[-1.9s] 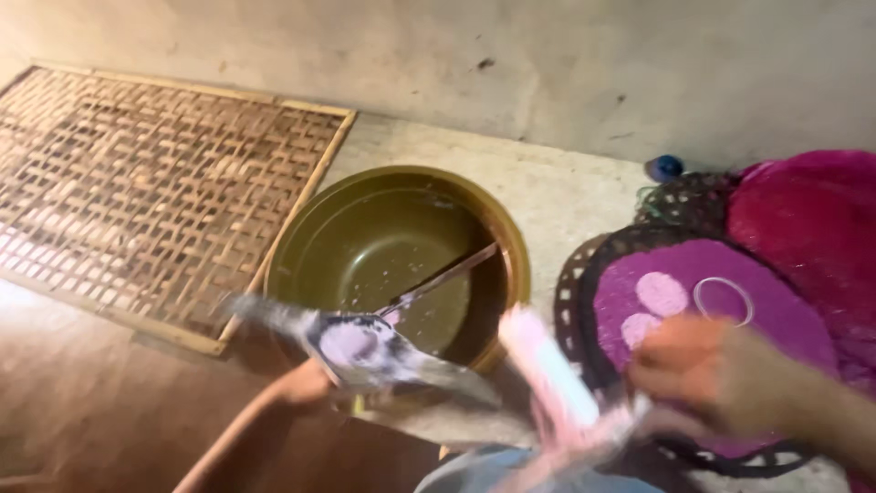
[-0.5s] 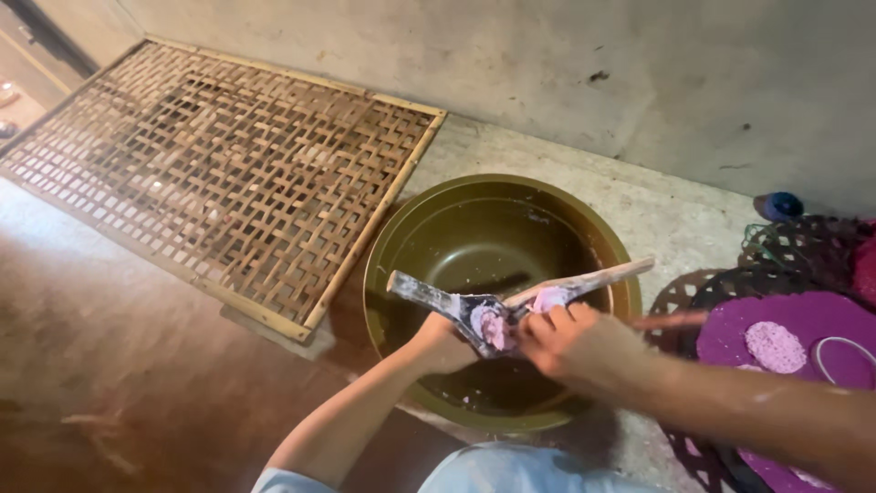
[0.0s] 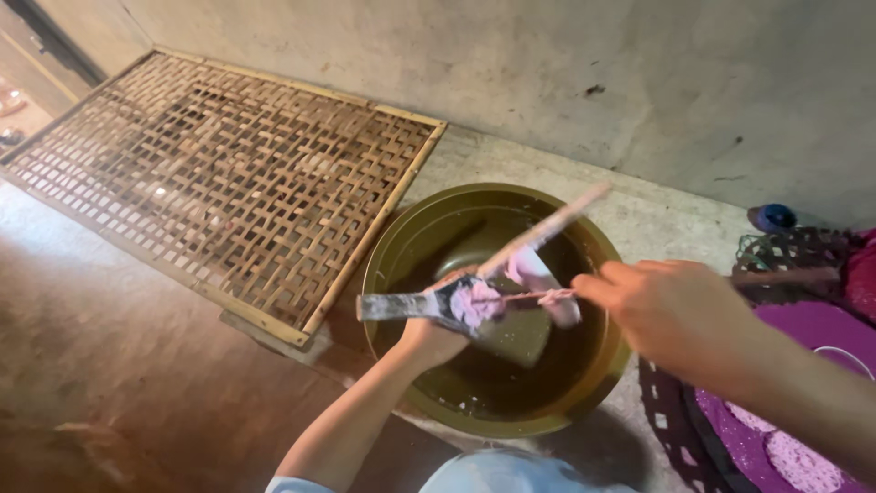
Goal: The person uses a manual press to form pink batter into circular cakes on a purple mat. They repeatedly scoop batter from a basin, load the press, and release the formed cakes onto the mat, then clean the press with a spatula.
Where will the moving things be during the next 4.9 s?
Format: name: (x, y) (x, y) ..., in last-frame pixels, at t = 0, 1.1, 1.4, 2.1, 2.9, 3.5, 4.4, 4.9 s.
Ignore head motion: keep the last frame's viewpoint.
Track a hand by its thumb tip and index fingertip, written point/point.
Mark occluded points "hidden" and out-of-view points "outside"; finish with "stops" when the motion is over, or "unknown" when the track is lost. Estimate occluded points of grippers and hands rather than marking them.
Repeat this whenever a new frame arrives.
wooden press base with brass tube: (465, 305) (432, 264) (432, 257) (423, 253) (445, 262) (489, 264) (449, 295) (469, 329)
wooden press plunger with white piston: (523, 252) (449, 181) (439, 177) (441, 177) (472, 174) (511, 174) (531, 248) (558, 319)
long thin spatula: (602, 290) (513, 282) (531, 308) (521, 299) (556, 262) (541, 250) (655, 263) (646, 228)
left hand: (493, 309)/(491, 287) (455, 262)/(424, 225) (451, 262)/(424, 221) (451, 262)/(399, 214) (484, 287)/(482, 262) (523, 291)/(516, 253) (467, 336)/(484, 254) (483, 370)/(523, 292)
right hand: (623, 309)/(580, 282) (553, 328)/(523, 272) (547, 331)/(526, 298) (538, 318)/(523, 284) (562, 276)/(555, 238) (547, 276)/(546, 235) (666, 270)/(658, 271) (657, 241)/(634, 234)

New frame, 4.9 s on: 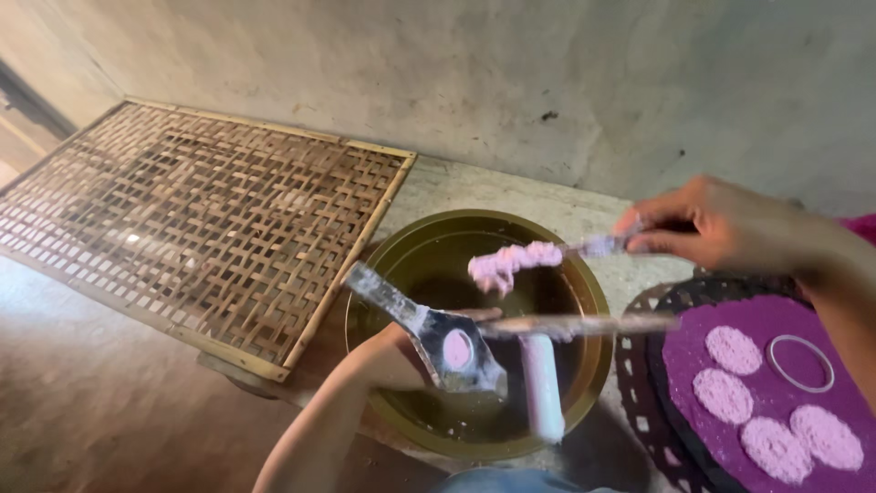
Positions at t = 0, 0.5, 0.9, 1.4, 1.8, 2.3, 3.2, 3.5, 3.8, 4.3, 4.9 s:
wooden press base with brass tube: (454, 351) (465, 343) (419, 329) (439, 353) (445, 361) (426, 338) (429, 334) (415, 337) (425, 331) (449, 322) (400, 316)
wooden press plunger with white piston: (538, 336) (528, 296) (496, 273) (522, 319) (522, 331) (488, 272) (475, 260) (480, 280) (472, 262) (492, 264) (438, 239)
long thin spatula: (609, 245) (614, 331) (634, 285) (647, 284) (620, 239) (600, 342) (542, 323) (564, 351) (574, 360) (552, 342) (486, 373)
left hand: (470, 390)/(504, 311) (467, 321)/(488, 300) (452, 353)/(456, 320) (452, 378)/(467, 325) (450, 385)/(468, 323) (449, 374)/(451, 321) (452, 368)/(459, 337) (436, 375)/(442, 343) (444, 321)/(454, 305) (459, 333)/(455, 291) (435, 337)/(435, 317)
right hand: (621, 257)/(601, 252) (536, 357)/(513, 338) (669, 296)/(662, 294) (676, 287)/(674, 283) (677, 253)/(666, 247) (621, 372)/(590, 317) (555, 358)/(535, 326) (584, 375)/(553, 348) (590, 375)/(555, 352) (564, 363)/(532, 326) (532, 371)/(508, 340)

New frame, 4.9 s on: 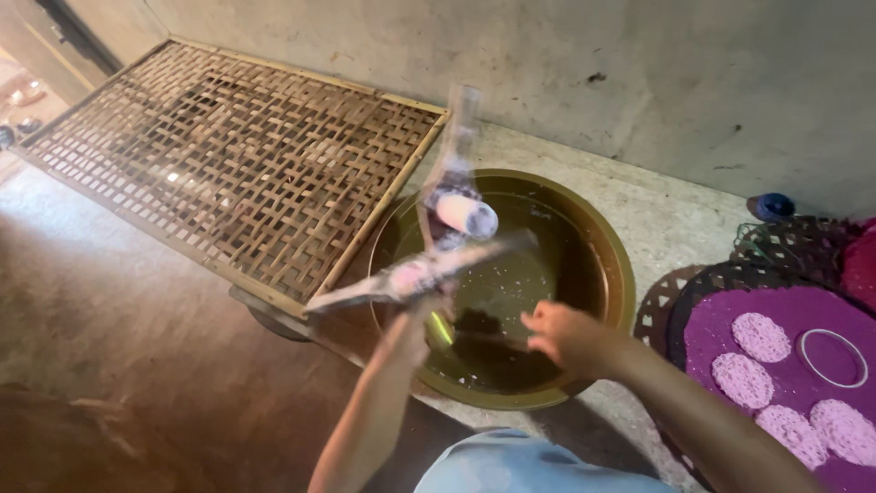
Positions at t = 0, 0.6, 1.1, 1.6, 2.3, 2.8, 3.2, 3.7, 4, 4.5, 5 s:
wooden press base with brass tube: (412, 278) (720, 411) outside outside outside outside outside outside outside outside outside
wooden press plunger with white piston: (453, 203) outside outside outside outside outside outside outside outside outside outside
long thin spatula: (495, 340) (521, 313) stops
white ring mold: (832, 359) (832, 359) (832, 359) outside outside outside outside outside outside outside outside
left hand: (446, 300)/(447, 281) (761, 464)/(761, 423) outside outside outside (828, 257)/(847, 270) (857, 257)/(867, 268) (839, 262)/(855, 274) (848, 250)/(863, 263) outside outside
right hand: (541, 338)/(519, 307) outside outside outside outside outside outside outside outside outside outside

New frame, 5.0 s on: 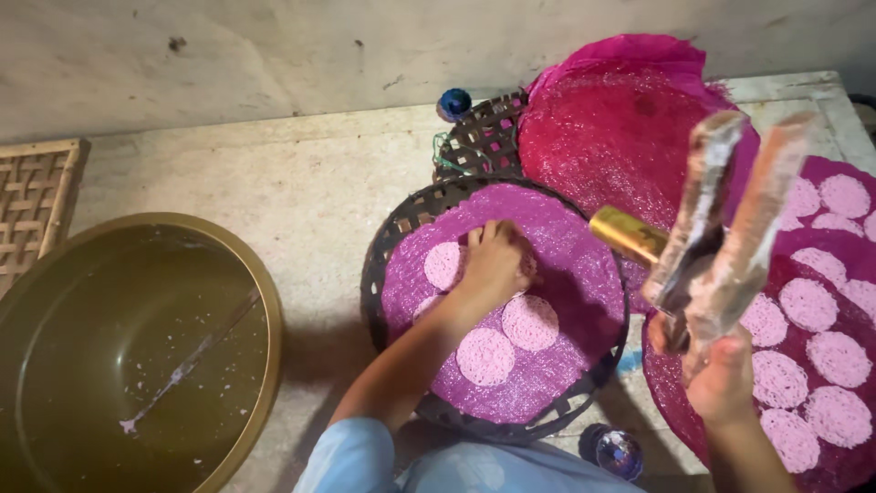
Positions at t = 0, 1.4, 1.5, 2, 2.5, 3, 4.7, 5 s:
wooden press base with brass tube: (680, 260) (775, 308) (779, 311) (746, 309) (565, 273) (574, 264) outside (12, 491)
wooden press plunger with white piston: (732, 267) (814, 332) (816, 339) (802, 319) (591, 252) (601, 247) outside outside
white ring mold: (512, 266) (507, 268) (514, 249) (563, 271) (552, 260) stops
left hand: (534, 283)/(527, 253) (504, 303)/(506, 237) (514, 289)/(515, 223) (552, 305)/(571, 233) (490, 179)/(505, 200) (506, 186)/(513, 205) outside outside
right hand: (744, 344)/(673, 317) (809, 400)/(730, 353) (820, 404)/(736, 356) (799, 401)/(717, 363) (628, 260)/(646, 307) (632, 257)/(656, 281) outside outside

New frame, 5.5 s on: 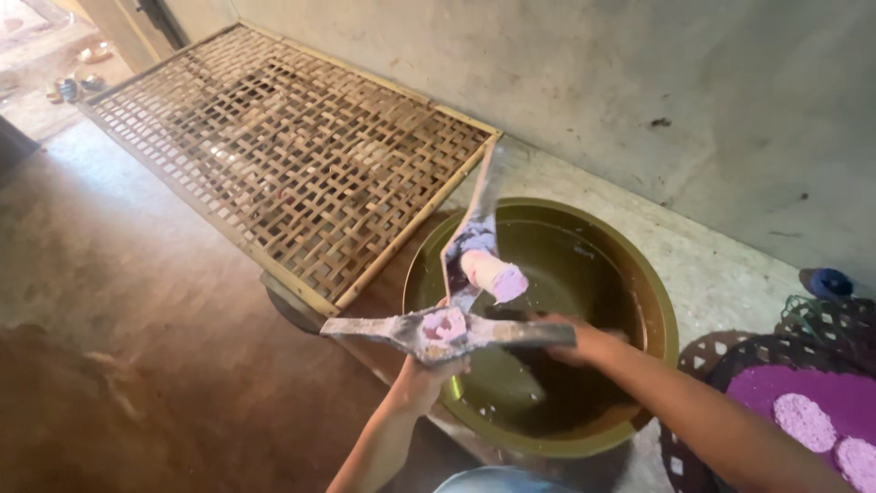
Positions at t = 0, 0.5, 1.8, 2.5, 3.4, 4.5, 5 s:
wooden press base with brass tube: (442, 333) (477, 324) (486, 322) (490, 321) (568, 433) (539, 381) (507, 335)
wooden press plunger with white piston: (474, 255) (493, 233) (574, 267) (555, 255) (643, 355) (598, 313) (531, 256)
long thin spatula: (538, 326) (558, 318) (683, 320) (634, 359) (717, 385) (660, 378) (614, 341)
left hand: (465, 363)/(464, 332) (501, 352)/(500, 293) (488, 359)/(525, 328) (491, 357)/(518, 342) (606, 470)/(597, 356) (548, 389)/(550, 342) (522, 333)/(510, 307)
right hand: (553, 347)/(532, 318) (576, 339)/(564, 302) (702, 331)/(693, 293) (679, 379)/(672, 340) (795, 442)/(759, 397) (725, 441)/(688, 395) (662, 402)/(639, 356)

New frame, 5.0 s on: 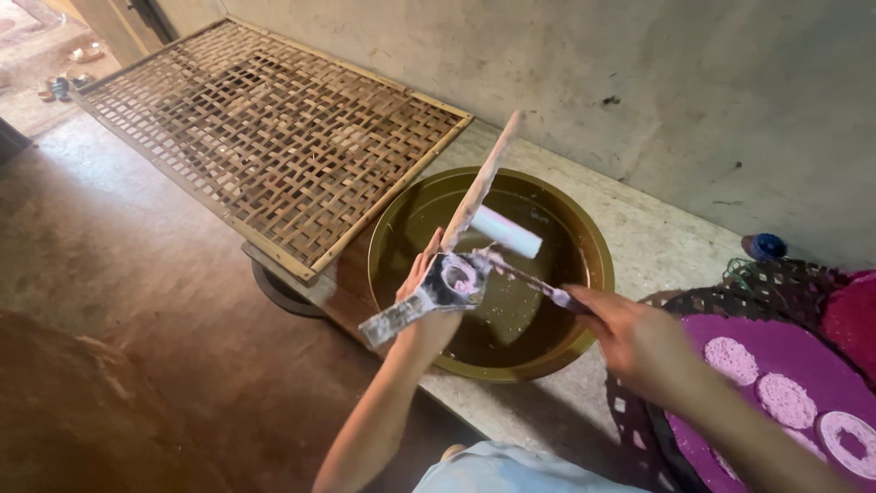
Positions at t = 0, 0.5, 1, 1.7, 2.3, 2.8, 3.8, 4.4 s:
wooden press base with brass tube: (453, 281) (469, 272) (477, 279) (578, 353) outside outside outside outside
wooden press plunger with white piston: (472, 208) (475, 195) (513, 221) (692, 331) outside outside outside outside
long thin spatula: (564, 299) (528, 307) (575, 330) (469, 287) stops
white ring mold: (851, 444) (851, 444) (851, 444) (851, 444) (851, 444) (851, 444) (851, 444) (868, 458)
left hand: (467, 279)/(455, 256) (471, 279)/(467, 247) (473, 271)/(454, 217) (570, 403)/(602, 387) outside outside outside outside
right hand: (584, 326)/(564, 287) (537, 329)/(528, 297) (555, 319)/(526, 286) (619, 346)/(622, 317) outside outside outside outside

